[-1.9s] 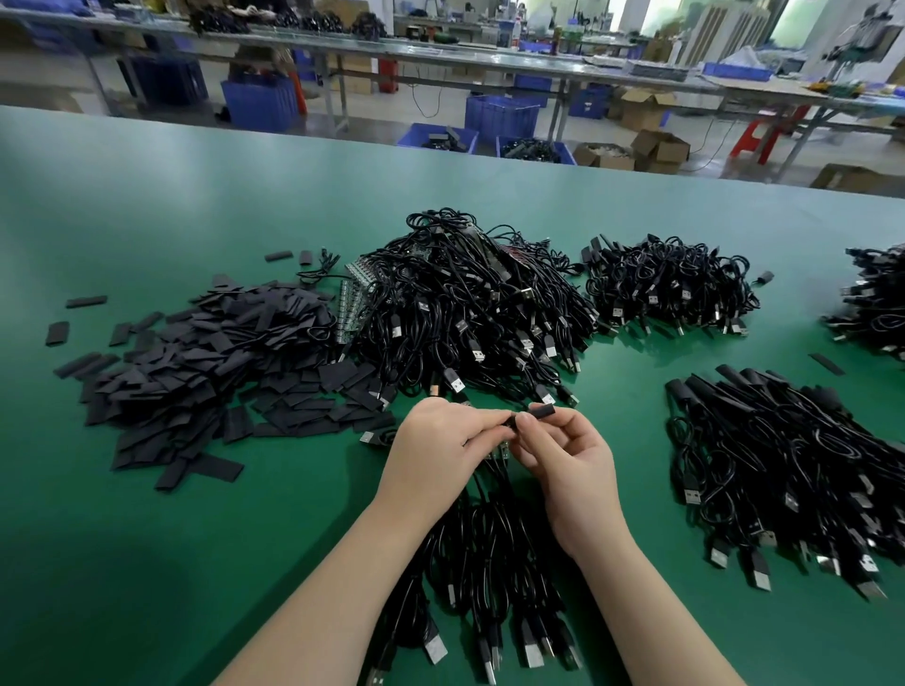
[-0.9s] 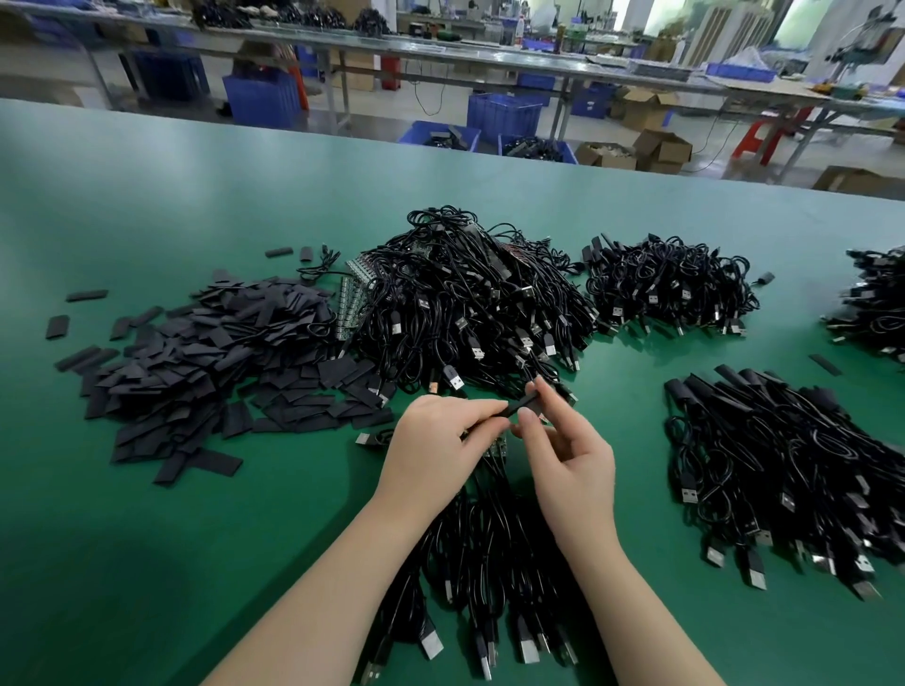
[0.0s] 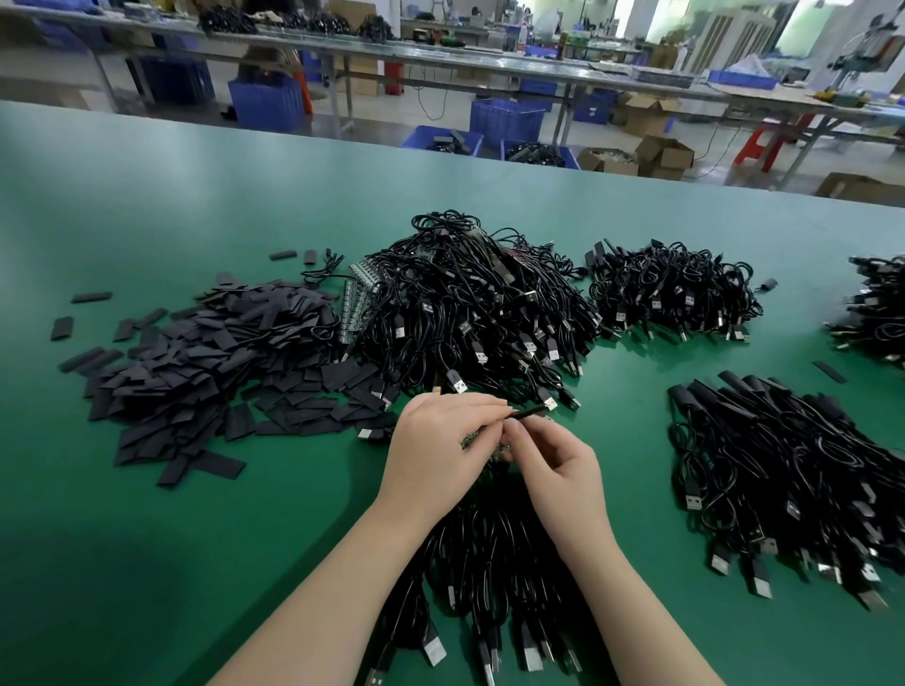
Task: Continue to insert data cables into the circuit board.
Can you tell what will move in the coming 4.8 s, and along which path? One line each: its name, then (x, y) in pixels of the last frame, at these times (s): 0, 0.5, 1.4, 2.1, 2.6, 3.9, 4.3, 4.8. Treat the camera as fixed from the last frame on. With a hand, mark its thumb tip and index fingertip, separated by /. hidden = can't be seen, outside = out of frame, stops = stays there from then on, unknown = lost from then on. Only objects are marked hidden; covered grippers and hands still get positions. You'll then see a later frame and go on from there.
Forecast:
circuit board strip with attached black USB cables: (485, 552) (485, 552) (485, 552) (486, 553) (490, 553) (491, 563) (469, 556) (481, 576)
black USB cable with small circuit board: (495, 423) (501, 426) (782, 434) hidden hidden hidden hidden hidden
flat black sleeve: (530, 412) (532, 421) (774, 418) hidden hidden hidden hidden hidden
black USB cable with small circuit board: hidden hidden (534, 553) (537, 561) (539, 561) (541, 553) (607, 503) (679, 488)
left hand: (498, 418)/(512, 408) (488, 422)/(512, 411) (442, 387)/(464, 383) (482, 425)/(485, 397) (496, 427)/(498, 417) (497, 424)/(498, 421) (503, 428)/(501, 422) (543, 448)/(556, 422)
right hand: (504, 426)/(493, 418) (500, 427)/(493, 441) (787, 439)/(809, 445) (486, 436)/(496, 423) (506, 433)/(507, 425) (520, 431)/(520, 433) (695, 398)/(706, 398) (767, 388)/(792, 390)

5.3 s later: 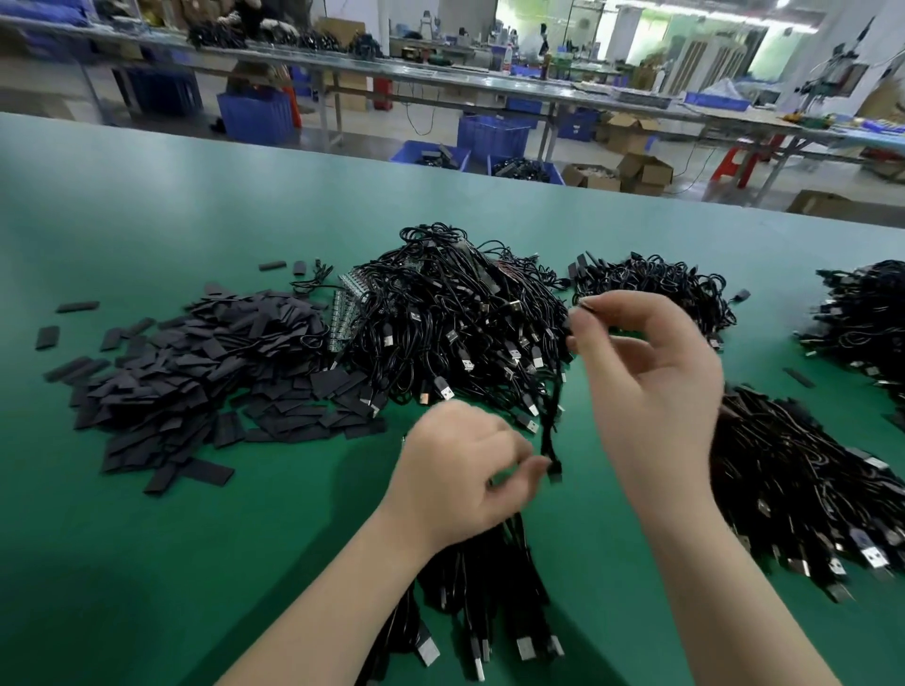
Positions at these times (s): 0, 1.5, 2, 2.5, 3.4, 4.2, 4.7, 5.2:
black USB cable with small circuit board: (553, 396) hidden hidden (350, 456) (356, 456) stops
flat black sleeve: hidden (332, 383) (328, 374) (489, 362) (508, 423) (510, 424) (513, 424) (521, 419)
right hand: (576, 305)/(584, 303) (336, 421)/(326, 434) (349, 421)/(322, 401) (481, 367)/(478, 363) (506, 424)/(513, 407) (496, 436)/(499, 415) (502, 428)/(504, 422) (514, 420)/(518, 421)

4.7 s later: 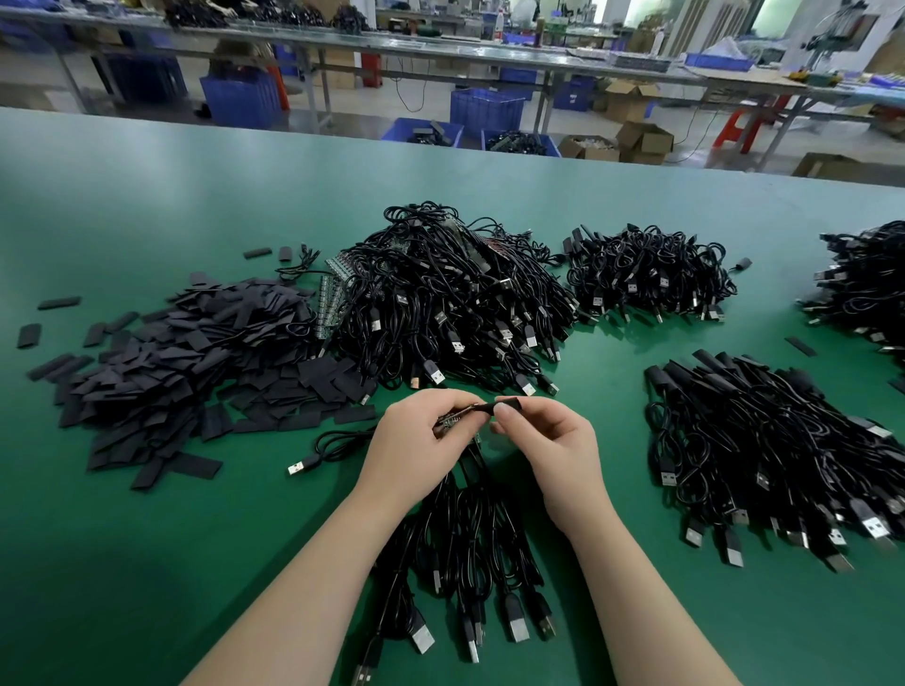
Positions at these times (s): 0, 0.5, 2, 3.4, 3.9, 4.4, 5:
left hand: (481, 413)/(488, 403) (474, 412)/(481, 379) (474, 415)/(493, 397) (474, 416)/(487, 387) (491, 423)/(489, 403) stops

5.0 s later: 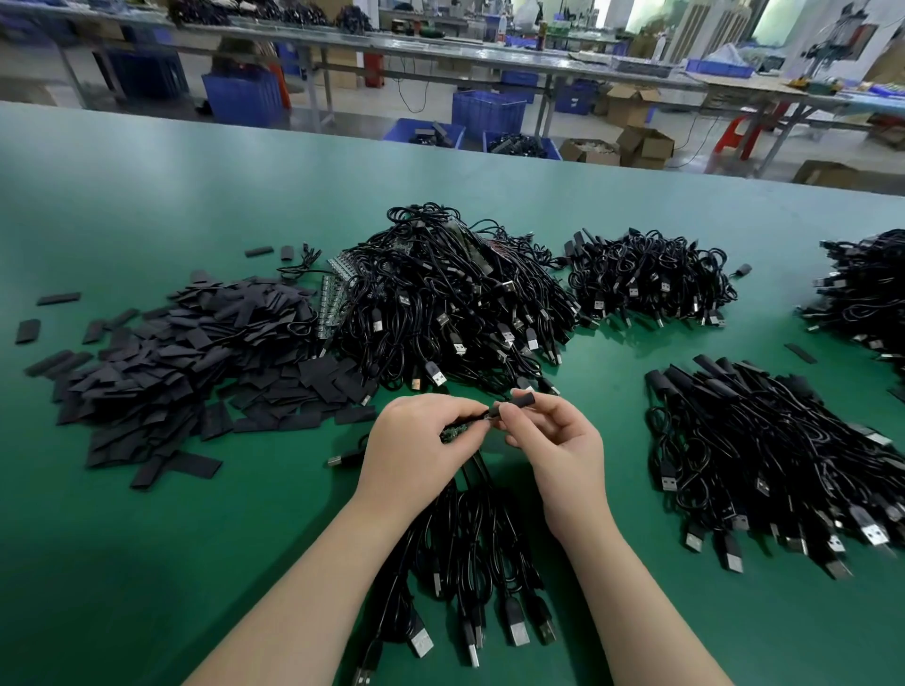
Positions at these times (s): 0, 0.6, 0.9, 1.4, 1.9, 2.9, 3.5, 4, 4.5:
flat black sleeve: (515, 403) (513, 404) (512, 403) (510, 404) (507, 404) (493, 390) (492, 393) (495, 396) (499, 410)
left hand: (485, 420)/(490, 406) (484, 418)/(489, 404) (488, 415)/(490, 401) (484, 414)/(489, 397) (474, 412)/(481, 394) (473, 407)/(473, 386) (478, 414)/(476, 387) (476, 415)/(479, 390) (478, 423)/(485, 401)
right hand: (500, 410)/(508, 398) (497, 410)/(505, 399) (500, 407)/(508, 395) (496, 410)/(502, 393) (490, 414)/(492, 394) (500, 407)/(519, 365) (498, 412)/(512, 367) (505, 408)/(520, 371) (517, 402)/(505, 414)

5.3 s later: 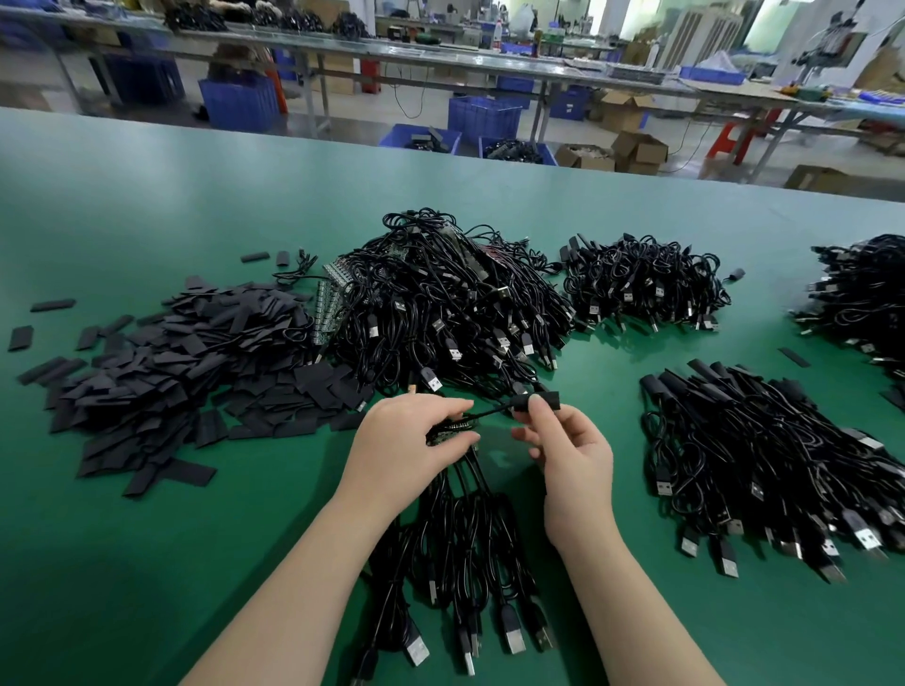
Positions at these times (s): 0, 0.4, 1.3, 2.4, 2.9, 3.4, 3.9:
black USB cable with small circuit board: (474, 416) (476, 420) (719, 442) hidden hidden hidden hidden
flat black sleeve: (536, 402) (558, 400) (705, 392) hidden hidden hidden hidden
left hand: (477, 431)/(475, 397) (468, 421)/(479, 419) (452, 390)/(471, 388) (470, 429)/(456, 375) (474, 436)/(465, 386) (471, 433)/(475, 395) (474, 427)/(466, 397)
right hand: (530, 400)/(530, 413) (480, 421)/(476, 411) (720, 445)/(698, 431) (475, 428)/(480, 414) (472, 427)/(475, 420) (476, 427)/(476, 426) (487, 425)/(488, 432)

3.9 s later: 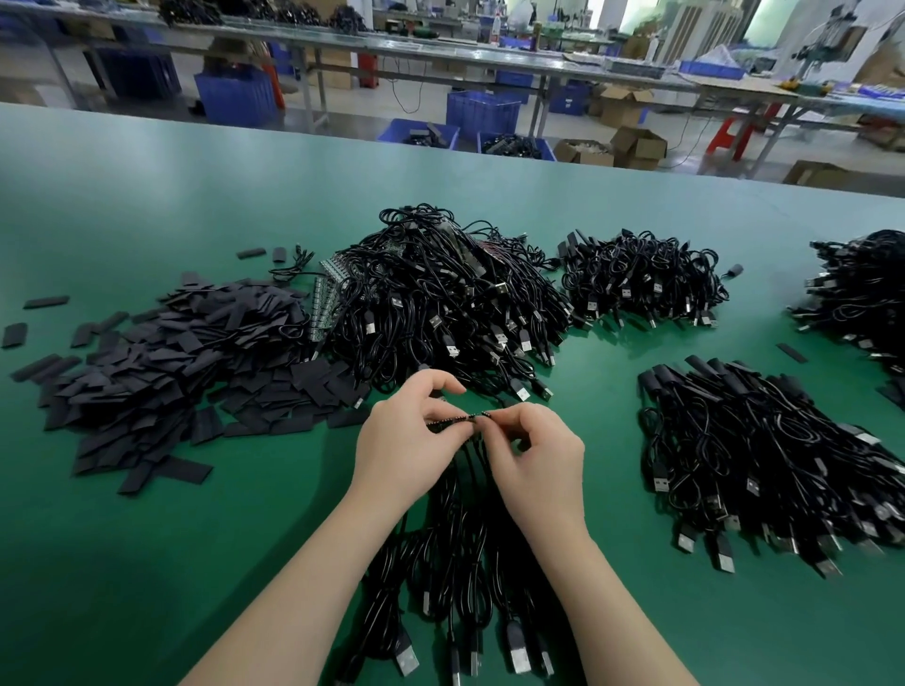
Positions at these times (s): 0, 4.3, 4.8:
circuit board strip with attached black USB cables: (457, 549) (395, 604) (395, 604)

